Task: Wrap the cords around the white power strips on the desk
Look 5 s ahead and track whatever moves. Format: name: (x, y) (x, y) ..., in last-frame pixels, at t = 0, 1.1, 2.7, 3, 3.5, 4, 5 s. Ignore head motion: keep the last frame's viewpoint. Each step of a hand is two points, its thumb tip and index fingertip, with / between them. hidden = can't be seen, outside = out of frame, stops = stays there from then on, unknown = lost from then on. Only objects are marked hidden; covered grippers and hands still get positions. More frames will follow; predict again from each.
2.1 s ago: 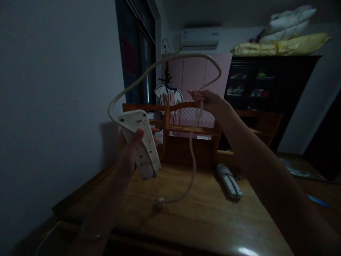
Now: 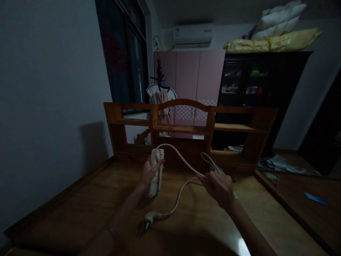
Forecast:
white power strip with cord: (156, 173) (171, 200) (171, 195) (168, 184) (170, 173) (173, 188) (181, 192)
right hand: (200, 178)/(205, 182) (188, 184)/(184, 185) unknown

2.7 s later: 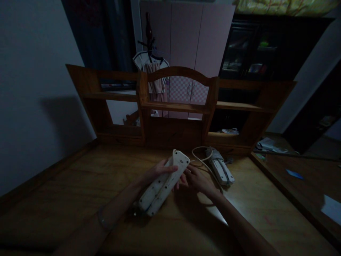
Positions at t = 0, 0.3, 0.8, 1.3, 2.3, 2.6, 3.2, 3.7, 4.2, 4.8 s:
white power strip with cord: (164, 183) (160, 169) (162, 157) (166, 173) (176, 178) (171, 160) (155, 161) (156, 154) (165, 170) (179, 182)
left hand: (180, 167)/(183, 171) (173, 154)/(173, 153) (170, 159)/(167, 148) (174, 178)/(185, 167) (181, 182)/(192, 174) (176, 166)/(172, 149) (162, 147)/(159, 143) (165, 151)/(157, 141) (174, 170)/(178, 154) (185, 183)/(193, 177)

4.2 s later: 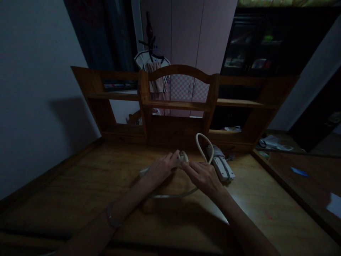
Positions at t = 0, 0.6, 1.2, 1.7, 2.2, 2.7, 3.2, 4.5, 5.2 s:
white power strip with cord: (166, 166) (180, 177) (181, 176) (180, 175) (168, 154) (167, 163) (169, 166) (172, 167) (172, 166)
left hand: (175, 166)/(179, 151) (186, 178)/(193, 173) (184, 180)/(192, 168) (182, 177)/(193, 175) (177, 156)/(171, 147) (177, 153)/(175, 155) (180, 157)/(176, 156) (180, 167)/(181, 160) (172, 153)/(179, 159)
right hand: (189, 169)/(182, 165) (194, 172)/(194, 168) (196, 165)/(190, 163) (195, 168)/(191, 165) (188, 165)/(184, 164) (186, 164)/(186, 168) (187, 169)/(187, 170) (192, 165)/(190, 166) (195, 161)/(193, 161)

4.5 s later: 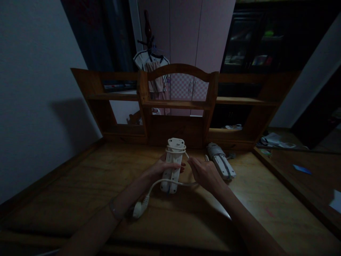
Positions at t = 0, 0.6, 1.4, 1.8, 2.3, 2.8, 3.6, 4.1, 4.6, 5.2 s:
white power strip with cord: (173, 166) (172, 165) (170, 163) (175, 154) (177, 152) (170, 144) (120, 112) (131, 135) (129, 170) (164, 196)
left hand: (180, 166)/(181, 159) (172, 153)/(180, 158) (175, 150)/(176, 150) (183, 157)/(175, 143) (184, 156)/(179, 136) (177, 152)/(173, 132) (132, 95)/(126, 101) (142, 118)/(139, 118) (152, 163)/(151, 155) (163, 225)/(166, 192)
right hand: (192, 164)/(190, 165) (195, 160)/(193, 160) (192, 163)/(191, 163) (188, 164)/(188, 165) (189, 163)/(187, 163) (183, 163)/(179, 162) (209, 163)/(188, 148) (167, 180)/(163, 171) (170, 169)/(166, 155) (178, 149)/(179, 154)

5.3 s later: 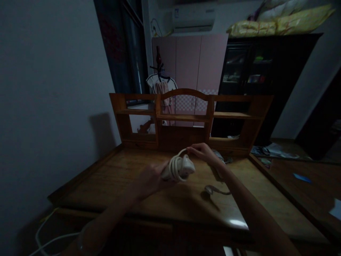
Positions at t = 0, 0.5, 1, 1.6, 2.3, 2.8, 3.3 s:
white power strip with cord: (172, 171) (160, 157) (162, 144) (194, 151) (207, 152) (191, 127) (183, 131)
left hand: (177, 183)/(176, 165) (168, 148)/(166, 147) (171, 138)/(165, 135) (196, 162)/(199, 151) (203, 147)/(204, 151) (198, 131)/(192, 124) (192, 127)/(189, 127)
right hand: (188, 149)/(188, 155) (188, 157)/(191, 164) (194, 142)/(196, 144) (203, 137)/(206, 137) (209, 138)/(212, 139) (196, 129)/(198, 135) (198, 128)/(199, 135)

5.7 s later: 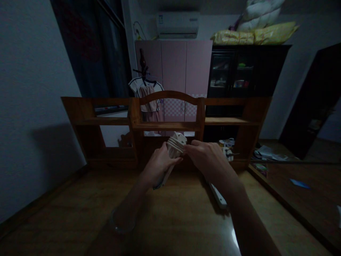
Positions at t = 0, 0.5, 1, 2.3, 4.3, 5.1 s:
white power strip with cord: (169, 157) (175, 169) (173, 181) (198, 194) (174, 150) (174, 143)
left hand: (184, 158)/(174, 147) (184, 177)/(182, 163) (177, 198)/(178, 183) (196, 214)/(207, 157) unknown
right hand: (190, 152)/(187, 154) (189, 160)/(189, 160) (190, 152)/(191, 152) (192, 160)/(197, 162) (183, 142)/(189, 149) (174, 146)/(184, 150)

